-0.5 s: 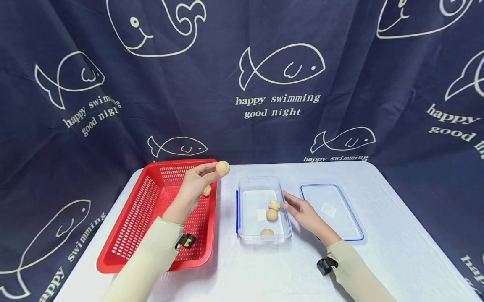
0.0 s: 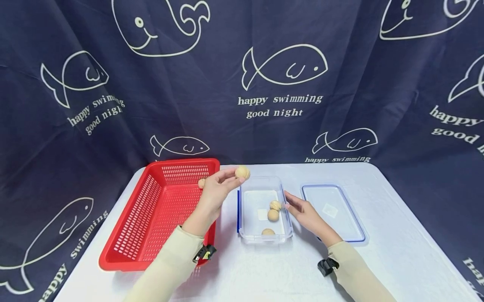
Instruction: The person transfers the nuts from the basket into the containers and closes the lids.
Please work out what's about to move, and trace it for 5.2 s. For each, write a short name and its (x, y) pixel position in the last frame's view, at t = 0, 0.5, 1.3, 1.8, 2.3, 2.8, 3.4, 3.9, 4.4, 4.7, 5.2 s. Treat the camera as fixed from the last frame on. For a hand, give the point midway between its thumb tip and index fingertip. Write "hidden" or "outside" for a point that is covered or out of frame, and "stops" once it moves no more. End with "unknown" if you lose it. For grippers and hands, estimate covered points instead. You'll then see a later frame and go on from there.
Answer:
light brown walnut: (243, 173) (262, 185) (276, 208) (280, 228) (277, 231) stops
left hand: (246, 175) (266, 187) (281, 210) (281, 216) (280, 207) (272, 180) (224, 147) (206, 152) (202, 163) (204, 170) (205, 177)

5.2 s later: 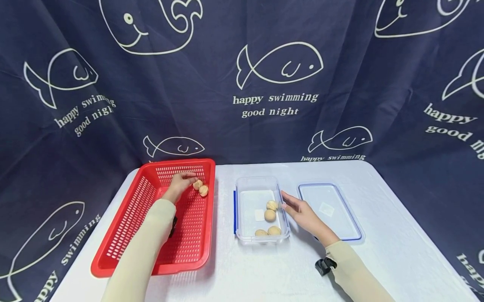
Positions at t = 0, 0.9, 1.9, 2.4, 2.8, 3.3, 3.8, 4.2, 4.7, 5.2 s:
light brown walnut: (197, 185) (198, 184) (195, 182) (193, 177) (193, 169) (208, 158) (229, 152) (248, 152) (265, 160) (267, 174)
left hand: (200, 178) (200, 186) (198, 182) (195, 176) (195, 168) (209, 157) (231, 151) (251, 152) (268, 159) (271, 174)

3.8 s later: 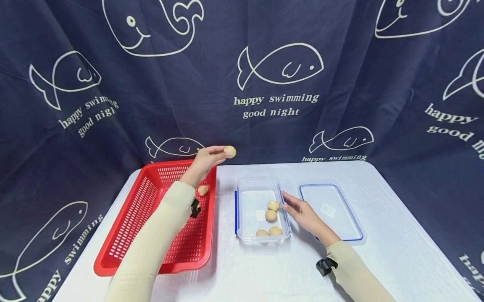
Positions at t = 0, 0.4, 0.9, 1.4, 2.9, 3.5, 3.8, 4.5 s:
light brown walnut: (230, 152) (248, 153) (266, 160) (268, 174) (271, 196) stops
left hand: (232, 152) (251, 152) (268, 160) (272, 174) (265, 180) (243, 160) (224, 160) (206, 173)

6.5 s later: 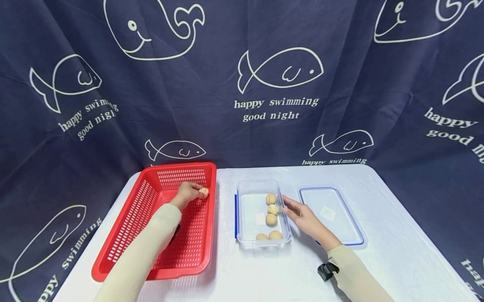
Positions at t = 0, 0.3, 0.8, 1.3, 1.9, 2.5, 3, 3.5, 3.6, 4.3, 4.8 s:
light brown walnut: (203, 193) (203, 187) (200, 177) (203, 166) (228, 150) (253, 154) (263, 165) (262, 176) (262, 179) (261, 186) (259, 189)
left hand: (208, 193) (208, 187) (204, 177) (207, 165) (232, 149) (258, 154) (268, 166) (268, 177) (268, 179) (266, 189) (264, 191)

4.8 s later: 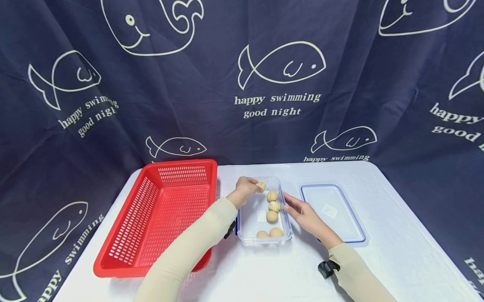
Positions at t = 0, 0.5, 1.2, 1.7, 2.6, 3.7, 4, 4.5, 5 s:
light brown walnut: (260, 186) (262, 199) stops
clear plastic lid with blue seal: (333, 213) (333, 213) (333, 213) (332, 213) (330, 210) (296, 190) (279, 187) (267, 177) (266, 172)
left hand: (265, 189) (262, 181) (304, 195) (327, 226) (326, 226) (288, 206) (269, 204) (252, 195) (248, 188)
right hand: (288, 200) (289, 200) (326, 191) (357, 210) (358, 209) (321, 191) (305, 188) (297, 177) (299, 171)

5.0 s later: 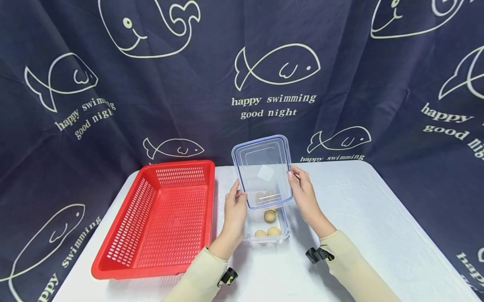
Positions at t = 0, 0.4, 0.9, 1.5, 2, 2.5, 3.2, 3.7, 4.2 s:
clear plastic lid with blue seal: (263, 172) (263, 171) (270, 189) (265, 203) (262, 204) stops
left hand: (246, 188) (242, 185) (241, 189) (246, 204) (241, 202) (240, 204) (238, 213) (242, 211) (240, 209)
right hand: (296, 170) (299, 170) (298, 178) (290, 194) (285, 195) (284, 196) (286, 202) stops

